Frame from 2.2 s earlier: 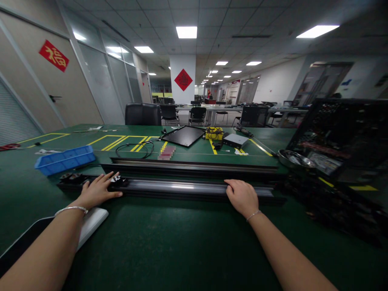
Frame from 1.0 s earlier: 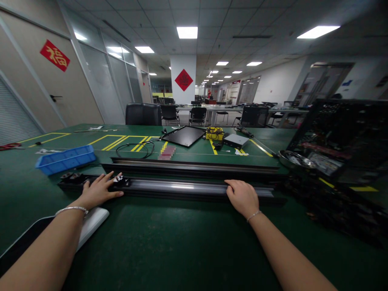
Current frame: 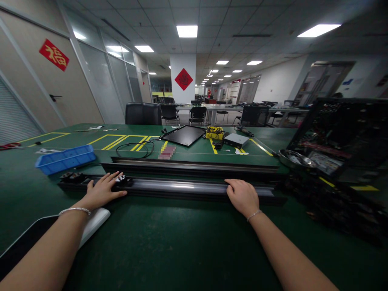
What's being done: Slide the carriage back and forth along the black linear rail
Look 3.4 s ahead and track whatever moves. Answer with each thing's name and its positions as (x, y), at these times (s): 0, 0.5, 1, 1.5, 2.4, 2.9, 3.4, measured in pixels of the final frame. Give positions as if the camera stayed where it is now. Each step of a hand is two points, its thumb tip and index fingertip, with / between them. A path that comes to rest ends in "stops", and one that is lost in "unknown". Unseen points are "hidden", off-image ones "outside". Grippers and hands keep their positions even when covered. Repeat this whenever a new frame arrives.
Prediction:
left hand: (124, 190)/(122, 174) (110, 178)/(116, 174) (116, 180)/(117, 182) (117, 181)/(116, 186) (118, 182)/(117, 184) (117, 180)/(117, 174) (120, 185)/(124, 178)

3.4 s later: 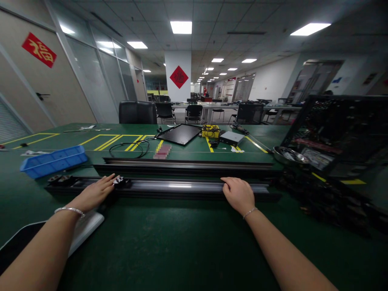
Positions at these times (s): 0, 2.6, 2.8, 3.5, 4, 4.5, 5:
small black rail carriage with metal fittings: (121, 182) (126, 183) (126, 183) stops
left hand: (114, 187)/(117, 179) (128, 187)/(127, 179) (128, 185)/(124, 178) (131, 188)/(123, 178) (130, 188)/(124, 177) (130, 189)/(124, 179) (132, 193)/(124, 179)

